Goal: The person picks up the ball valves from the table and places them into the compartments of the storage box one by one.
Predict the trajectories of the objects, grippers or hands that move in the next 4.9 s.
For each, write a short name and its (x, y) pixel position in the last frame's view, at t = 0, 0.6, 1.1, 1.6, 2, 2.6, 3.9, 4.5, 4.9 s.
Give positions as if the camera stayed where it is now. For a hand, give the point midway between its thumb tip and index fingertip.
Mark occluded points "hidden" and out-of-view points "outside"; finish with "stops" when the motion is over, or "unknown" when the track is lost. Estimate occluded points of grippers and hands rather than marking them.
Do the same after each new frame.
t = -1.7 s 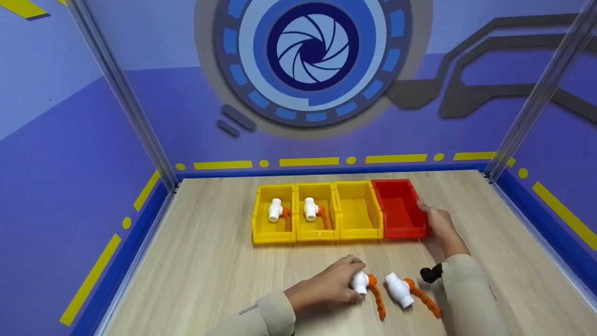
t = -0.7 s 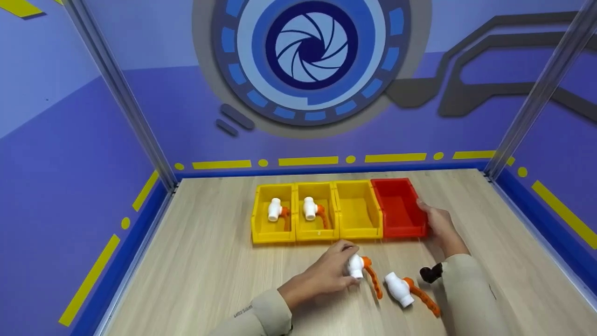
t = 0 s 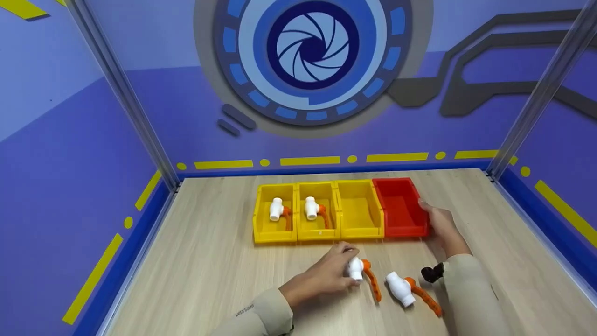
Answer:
left hand: (363, 268) (364, 273) (363, 279) (361, 272) (336, 255) (297, 247) (262, 204) stops
right hand: (422, 206) (422, 205) (424, 205) (424, 205) (430, 204) (421, 221) (414, 235) (403, 237) (376, 247)

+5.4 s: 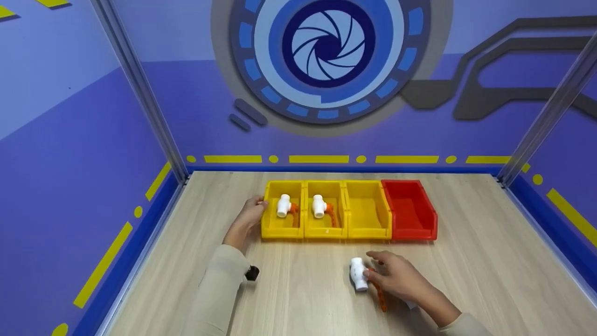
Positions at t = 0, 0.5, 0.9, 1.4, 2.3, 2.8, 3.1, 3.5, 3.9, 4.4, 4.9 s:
white ball valve with orange handle: (360, 274) (360, 273) (358, 273) (357, 273) (353, 270) (354, 271) (355, 270) (356, 269) (357, 268) (360, 259) (368, 245)
right hand: (368, 266) (361, 273) (359, 273) (358, 277) (356, 277) (356, 279) (356, 280) (357, 276) (357, 273) (360, 263) (368, 244)

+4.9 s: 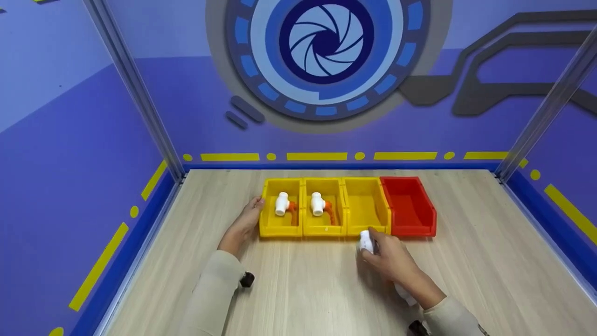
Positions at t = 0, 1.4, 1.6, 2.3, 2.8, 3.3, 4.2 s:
white ball valve with orange handle: (368, 243) (369, 210) (369, 207) (364, 200) (361, 197) (359, 196) (357, 200)
right hand: (368, 242) (371, 208) (370, 205) (364, 200) (362, 197) (358, 197) (357, 202)

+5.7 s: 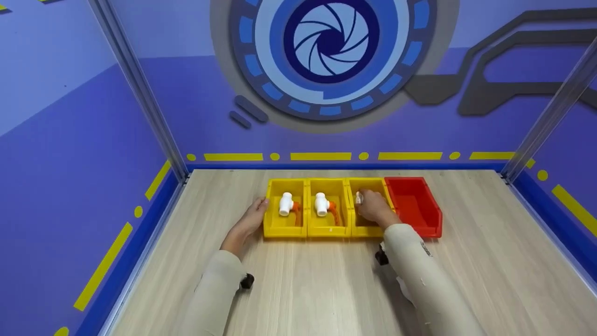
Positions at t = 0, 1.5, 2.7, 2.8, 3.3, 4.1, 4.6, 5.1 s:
right hand: (360, 200) (360, 201) (363, 205) (365, 208) (388, 238) (402, 284) stops

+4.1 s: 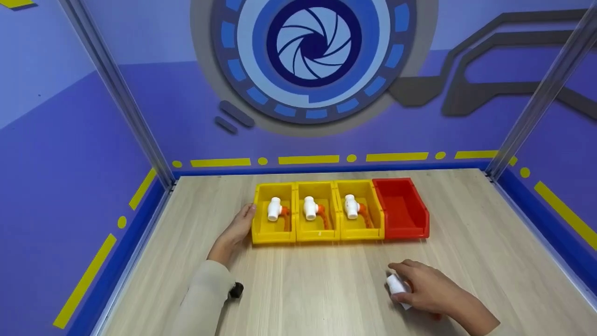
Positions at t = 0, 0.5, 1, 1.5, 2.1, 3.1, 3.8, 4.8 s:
white ball valve with orange handle: (399, 290) (398, 289) (394, 285) (391, 273) (393, 256) (404, 225) (402, 201) (400, 194)
right hand: (392, 286) (390, 288) (388, 284) (386, 270) (386, 251) (404, 220) (404, 197) (402, 189)

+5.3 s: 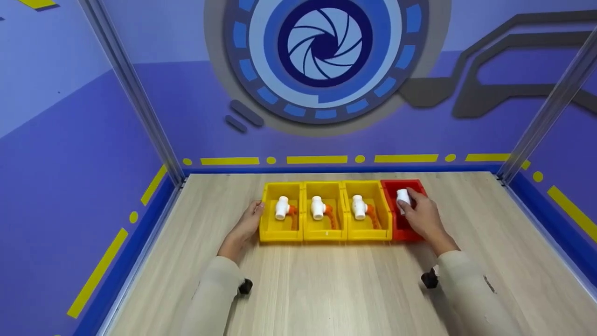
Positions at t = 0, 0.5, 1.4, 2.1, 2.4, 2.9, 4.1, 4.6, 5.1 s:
right hand: (405, 197) (402, 204) (398, 208) (399, 206) (399, 206) stops

